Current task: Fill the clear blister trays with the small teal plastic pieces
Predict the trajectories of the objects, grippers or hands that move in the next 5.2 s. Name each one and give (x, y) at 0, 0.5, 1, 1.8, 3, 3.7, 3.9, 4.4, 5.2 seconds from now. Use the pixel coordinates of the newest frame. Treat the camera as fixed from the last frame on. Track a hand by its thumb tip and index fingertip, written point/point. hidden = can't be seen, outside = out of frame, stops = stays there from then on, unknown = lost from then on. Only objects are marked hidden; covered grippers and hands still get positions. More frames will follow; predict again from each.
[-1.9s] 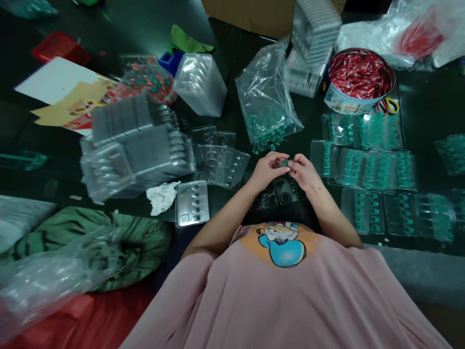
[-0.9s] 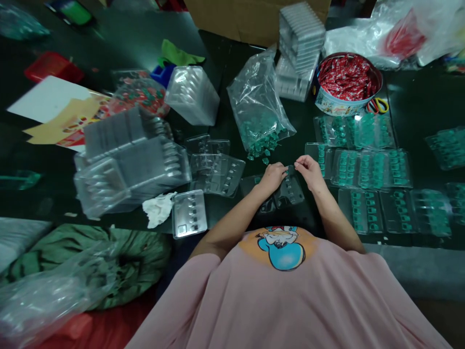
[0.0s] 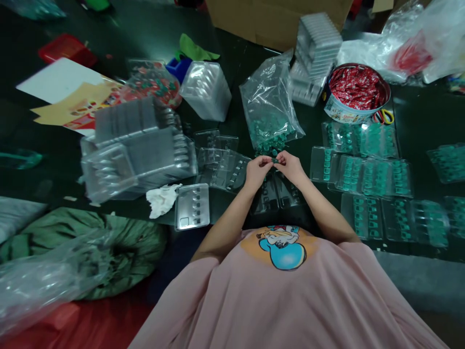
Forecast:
small teal plastic piece: (275, 160) (286, 171) (292, 175) (300, 175) (294, 180) (291, 180) (291, 180) (291, 180) hidden
small teal plastic piece: hidden hidden hidden hidden hidden hidden (263, 155) (288, 172) (299, 183)
left hand: (272, 164)/(271, 160) (284, 169)/(284, 165) (289, 172)/(289, 167) (298, 177)/(300, 172) (291, 182)/(295, 178) (277, 170)/(284, 169) (263, 161)/(267, 157) (284, 174)/(286, 167) (298, 189)/(297, 182)
right hand: (275, 166)/(276, 162) (288, 169)/(288, 169) (294, 172)/(297, 176) (300, 173)/(305, 176) (300, 181)/(294, 178) (289, 196)/(287, 188) (290, 194)/(288, 192) (309, 183)/(307, 186) (301, 183)/(300, 183)

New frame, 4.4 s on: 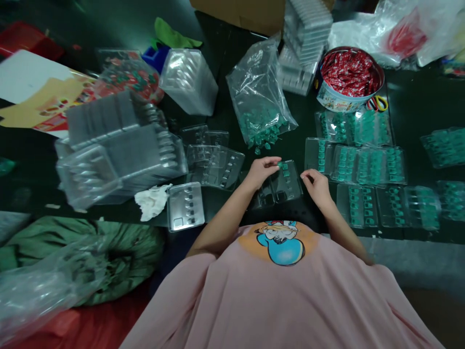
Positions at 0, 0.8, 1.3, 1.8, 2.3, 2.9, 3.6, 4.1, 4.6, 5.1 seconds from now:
small teal plastic piece: (281, 166) (293, 177) (292, 181) (286, 178) (286, 180) (286, 179) (293, 171) (291, 178) (286, 179) hidden
left hand: (277, 168)/(279, 160) (293, 182)/(291, 176) (291, 183)/(288, 179) (287, 179)/(285, 174) (287, 183)/(286, 176) (284, 182)/(285, 170) (292, 175)/(294, 169) (291, 182)/(294, 177) (288, 182)/(290, 179) (287, 181)/(290, 175)
right hand: (303, 175)/(301, 179) (295, 177)/(294, 177) (292, 177)/(292, 176) (288, 180)/(287, 177) (287, 185)/(289, 181) (289, 181)/(295, 179) (293, 173)/(299, 173) (301, 172)/(305, 172) (300, 173)/(303, 172) (270, 150)/(270, 148)

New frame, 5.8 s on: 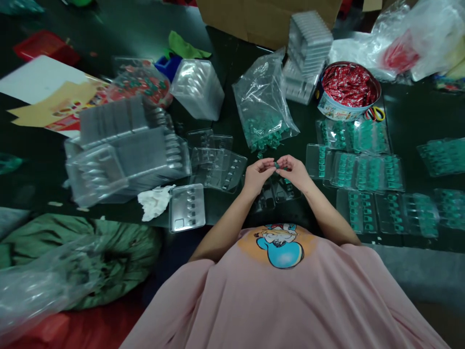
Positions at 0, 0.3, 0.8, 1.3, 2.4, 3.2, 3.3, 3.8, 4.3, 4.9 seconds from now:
small teal plastic piece: (276, 165) (281, 173) (288, 178) (292, 182) hidden hidden hidden hidden hidden hidden
small teal plastic piece: hidden hidden hidden hidden (260, 156) (267, 164) (267, 166) (269, 176) (273, 175) (276, 175)
left hand: (276, 169)/(273, 160) (280, 179)/(279, 167) (292, 184)/(289, 176) (293, 185)/(296, 180) (286, 187)/(288, 186) (267, 167)/(264, 164) (267, 168)/(265, 165) (267, 178)/(266, 174) (273, 178)/(271, 172) (274, 174)/(272, 167)
right hand: (276, 171)/(277, 165) (281, 179)/(284, 173) (291, 177)/(296, 176) (306, 176)/(310, 176) (261, 157)/(259, 156) (269, 167)/(268, 167) (270, 168)/(268, 168) (269, 177)/(273, 178) (274, 177)/(276, 178) (281, 175)/(288, 177)

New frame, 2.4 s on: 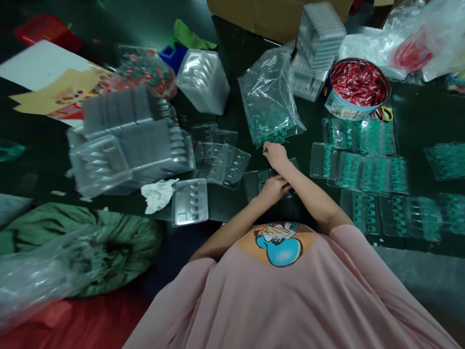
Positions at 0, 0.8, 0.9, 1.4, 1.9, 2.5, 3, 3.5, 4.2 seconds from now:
small teal plastic piece: (264, 152) (272, 162) (272, 163) (274, 174) (279, 173) (282, 173) (285, 171) (289, 176) (298, 189)
left hand: (289, 185)/(292, 184) (271, 164)/(268, 160) (272, 166)/(269, 162) (271, 175)/(270, 171) (278, 176)/(275, 169) (278, 171)/(277, 165) (281, 169)/(280, 165) (286, 174)/(283, 169) (290, 189)/(296, 189)
right hand: (265, 153)/(263, 152) (274, 164)/(273, 165) (274, 166)/(273, 165) (274, 175)/(277, 175) (278, 175)/(281, 175) (287, 173)/(292, 175) (287, 176)/(293, 175) (293, 178)/(297, 176) (303, 190)/(299, 189)

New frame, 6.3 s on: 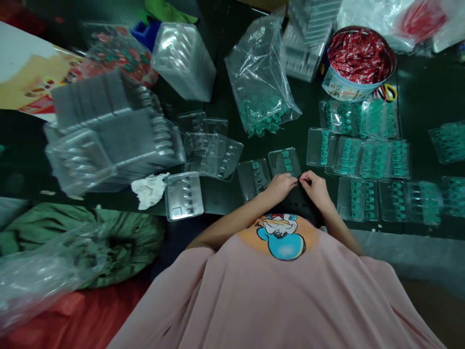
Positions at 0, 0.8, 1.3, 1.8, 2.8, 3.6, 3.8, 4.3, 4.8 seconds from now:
small teal plastic piece: hidden (272, 129) (259, 154) (253, 166) (248, 165) (240, 159) (241, 158) (242, 160) (240, 165)
left hand: (295, 185)/(294, 186) (269, 170)/(272, 165) (258, 157)/(257, 151) (251, 167)/(249, 162) (250, 167)/(244, 159) (238, 160)/(232, 153) (239, 161)/(233, 152) (239, 159)/(234, 152) (236, 163)/(232, 150)
right hand: (301, 181)/(299, 181) (273, 135)/(270, 131) (261, 158)/(257, 156) (253, 168)/(259, 166) (247, 169)/(249, 167) (252, 161)/(252, 161) (245, 165)/(246, 164) (247, 164)/(245, 164) (243, 164)/(242, 162)

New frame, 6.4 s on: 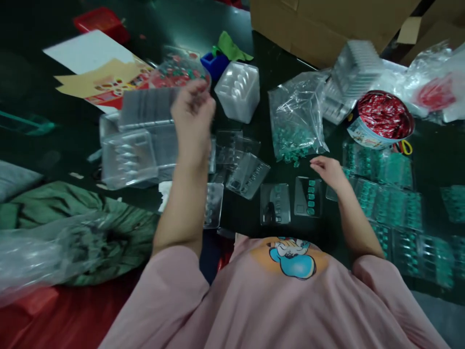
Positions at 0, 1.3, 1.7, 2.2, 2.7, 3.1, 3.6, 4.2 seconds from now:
small teal plastic piece: hidden (288, 178) (285, 180) (282, 185) (281, 186) (279, 187) (279, 180) (283, 181)
left hand: (215, 101)/(203, 82) (288, 178)/(285, 178) (285, 180)/(281, 180) (281, 184)/(277, 180) (280, 182)/(273, 179) (279, 182)/(272, 179) (278, 178)/(271, 175) (279, 183)/(273, 177)
right hand: (311, 164)/(310, 162) (289, 182)/(288, 176) (287, 184)/(288, 176) (283, 185)/(282, 182) (283, 184)/(287, 186) (282, 184)/(286, 183) (281, 180)/(282, 175) (284, 180)/(290, 177)

